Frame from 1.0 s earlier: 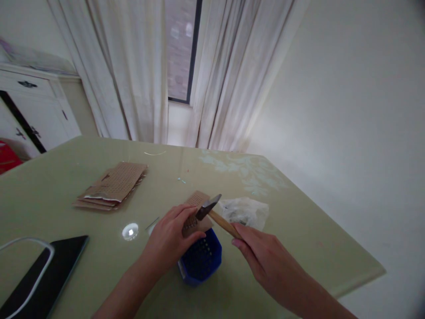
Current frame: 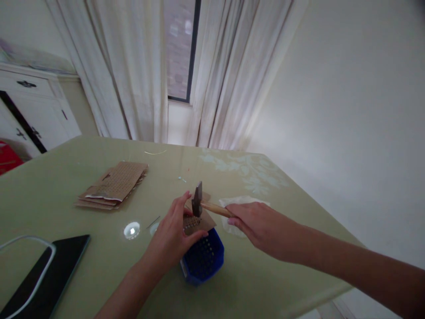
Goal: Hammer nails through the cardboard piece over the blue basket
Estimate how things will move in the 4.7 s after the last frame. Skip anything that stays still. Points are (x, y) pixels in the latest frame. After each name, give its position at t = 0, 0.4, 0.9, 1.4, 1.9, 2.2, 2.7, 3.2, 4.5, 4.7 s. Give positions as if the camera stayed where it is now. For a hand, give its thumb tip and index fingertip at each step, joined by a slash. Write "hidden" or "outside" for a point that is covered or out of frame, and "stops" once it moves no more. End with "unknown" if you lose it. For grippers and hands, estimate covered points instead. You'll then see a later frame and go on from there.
wooden-handled hammer: (218, 210) (218, 220) (223, 207) (220, 211) (219, 211) (216, 213) (211, 217) (211, 217) (235, 215) (229, 222)
perforated cardboard piece: (198, 223) (198, 225) (196, 228) (199, 227) (199, 229) (195, 232) (196, 234) (196, 234) (199, 232) (200, 233)
steel nail: (153, 222) (153, 222) (153, 222) (153, 222) (154, 220) (166, 209) (195, 223) (196, 222) hidden hidden
left hand: (200, 227)/(191, 193) (200, 226)/(193, 193) (191, 220)/(185, 201) (195, 227)/(191, 214) (158, 216)/(151, 220) (166, 210)/(164, 212) (195, 225)/(194, 226) (195, 225)/(197, 226) (196, 225)/(203, 227) (197, 226)/(203, 229)
right hand: (229, 221)/(229, 226) (229, 230)/(225, 231) (214, 200)/(212, 204) (208, 216)/(211, 212) (212, 212)/(210, 212) (206, 219)/(207, 215) (200, 223)/(202, 218) (200, 223)/(202, 218) (246, 228)/(236, 225) (242, 235)/(229, 228)

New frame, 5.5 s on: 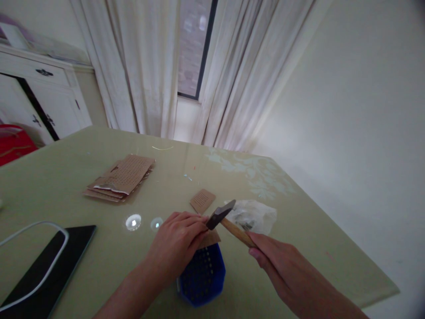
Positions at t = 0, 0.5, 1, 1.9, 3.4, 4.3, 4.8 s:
wooden-handled hammer: (239, 234) (239, 235) (229, 241) (219, 213) (227, 211) stops
perforated cardboard piece: (207, 237) (205, 234) (204, 239) (198, 234) (204, 233) (206, 237) (213, 218)
left hand: (204, 232)/(210, 232) (206, 243)/(207, 212) (208, 239)/(205, 205) (197, 217)/(195, 227) (185, 229)/(196, 228) (187, 237)/(194, 250) (189, 230)/(200, 223)
right hand: (254, 249)/(242, 245) (249, 251)/(237, 240) (237, 257)/(226, 247) (221, 218)/(216, 207) (211, 236)/(206, 230) (205, 244)/(207, 229) (211, 222)/(214, 217)

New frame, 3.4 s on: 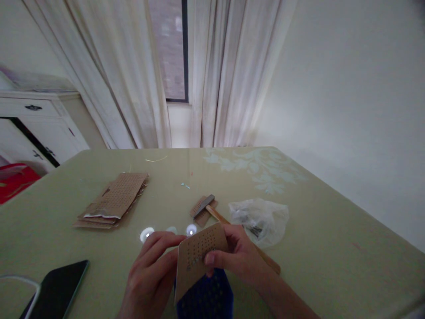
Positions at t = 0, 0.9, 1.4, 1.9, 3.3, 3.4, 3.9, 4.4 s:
perforated cardboard piece: (199, 255) (202, 260) (210, 233) (218, 225) (201, 265) (199, 266) (208, 238) (212, 232)
steel nail: hidden hidden hidden (194, 272) (176, 244) stops
left hand: (177, 254)/(191, 249) (180, 264)/(188, 281) (183, 254)/(192, 245) (170, 296)/(188, 286) (177, 271)/(188, 272) (178, 275)/(190, 279) (177, 255)/(184, 246) (175, 313)/(197, 304)
right hand: (204, 262)/(202, 251) (200, 271)/(204, 248) (208, 238)/(213, 230) (215, 227)/(221, 231) (205, 264)/(204, 248) (202, 266)/(203, 251) (211, 243)/(218, 245) (214, 237)/(220, 244)

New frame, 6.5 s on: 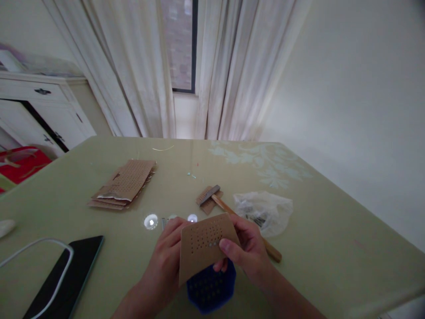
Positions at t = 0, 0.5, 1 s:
perforated cardboard piece: (207, 244) (202, 252) (213, 222)
left hand: (201, 253)/(202, 256) (195, 257)/(199, 265) (189, 236)/(197, 227)
right hand: (219, 241)/(213, 232) (214, 244)/(211, 239) (221, 231)/(225, 241)

